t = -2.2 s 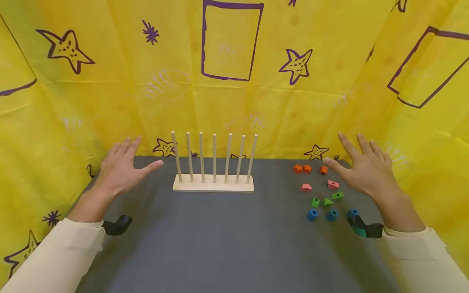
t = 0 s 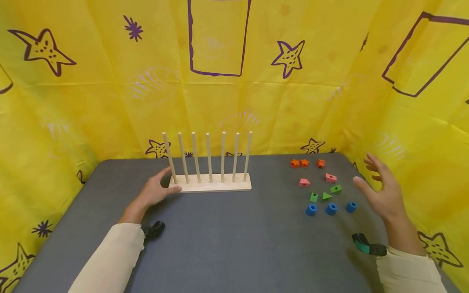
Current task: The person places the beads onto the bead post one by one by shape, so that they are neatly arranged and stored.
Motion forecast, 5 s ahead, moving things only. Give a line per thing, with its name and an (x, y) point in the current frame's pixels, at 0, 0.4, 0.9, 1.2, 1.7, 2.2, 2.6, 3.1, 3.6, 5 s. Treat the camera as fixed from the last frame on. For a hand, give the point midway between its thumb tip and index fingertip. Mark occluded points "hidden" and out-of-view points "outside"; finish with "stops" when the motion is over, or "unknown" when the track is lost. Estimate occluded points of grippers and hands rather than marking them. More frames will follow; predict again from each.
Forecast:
blue cylinder bead: (352, 207) (352, 207) (352, 207) (352, 207) (351, 206) (355, 197) (347, 182) (321, 157) (285, 141) (170, 117)
right hand: (362, 167) (368, 174) (369, 188) (362, 193) (347, 204) (352, 196) (343, 181) (318, 157) (281, 142) (161, 116)

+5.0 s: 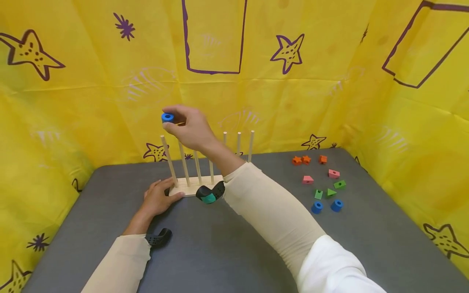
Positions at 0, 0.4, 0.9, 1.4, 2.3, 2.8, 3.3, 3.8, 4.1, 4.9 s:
blue cylinder bead: (168, 119) (160, 126) (162, 134) (166, 140) (174, 168) (174, 176) (176, 185) stops
right hand: (158, 118) (150, 124) (153, 132) (157, 136) (165, 168) (169, 176) (176, 175) (183, 168) (202, 167) (282, 171)

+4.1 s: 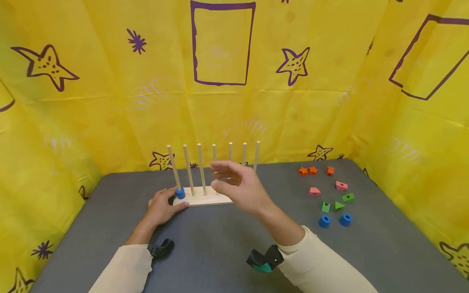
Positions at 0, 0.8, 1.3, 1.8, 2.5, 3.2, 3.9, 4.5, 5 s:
blue cylinder bead: (345, 219) (345, 219) (345, 219) (345, 219) (345, 219) (347, 217) (325, 188) (294, 166) (255, 149)
right hand: (208, 176) (287, 181) (325, 186) (355, 189) (344, 215) (342, 217) (318, 188) (284, 165) (243, 147)

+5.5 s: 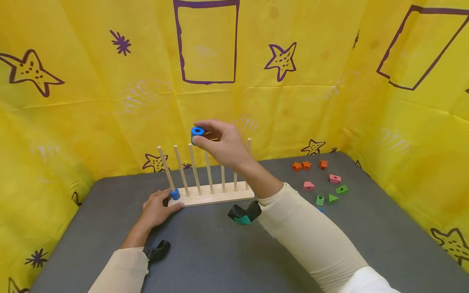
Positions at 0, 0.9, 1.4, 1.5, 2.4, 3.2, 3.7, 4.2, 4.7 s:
blue cylinder bead: (198, 133) (158, 137) (158, 145) (160, 146) (168, 168) (172, 184) (172, 188) stops
right hand: (190, 132) (149, 135) (149, 143) (150, 143) (159, 169) (165, 184) (172, 184) (185, 178) (219, 175)

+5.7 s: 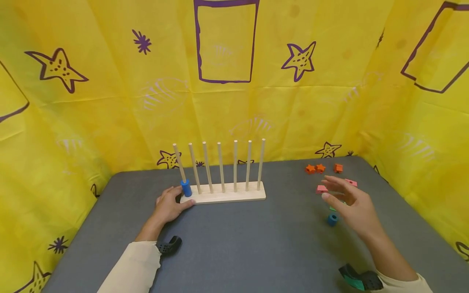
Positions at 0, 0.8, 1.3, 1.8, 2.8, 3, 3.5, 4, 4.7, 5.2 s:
blue cylinder bead: (332, 219) (332, 219) (332, 220) (327, 209) (299, 177) (289, 169) (255, 149) (216, 137) (181, 133) (173, 136)
right hand: (323, 187) (331, 209) (328, 219) (323, 208) (296, 176) (286, 168) (250, 149) (209, 135) (173, 131) (164, 134)

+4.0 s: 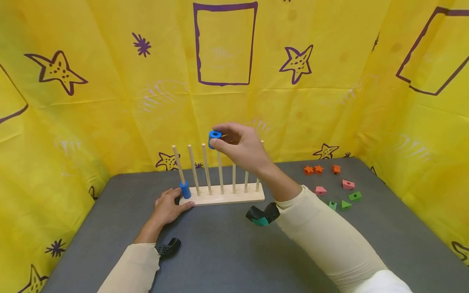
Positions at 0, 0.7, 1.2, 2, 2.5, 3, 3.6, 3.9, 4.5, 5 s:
blue cylinder bead: (215, 138) (181, 134) (172, 137) (176, 149) (180, 158) (182, 168) (183, 177) stops
right hand: (209, 136) (173, 133) (164, 135) (166, 144) (170, 157) (172, 168) (175, 176) (180, 176) (205, 168) (259, 166)

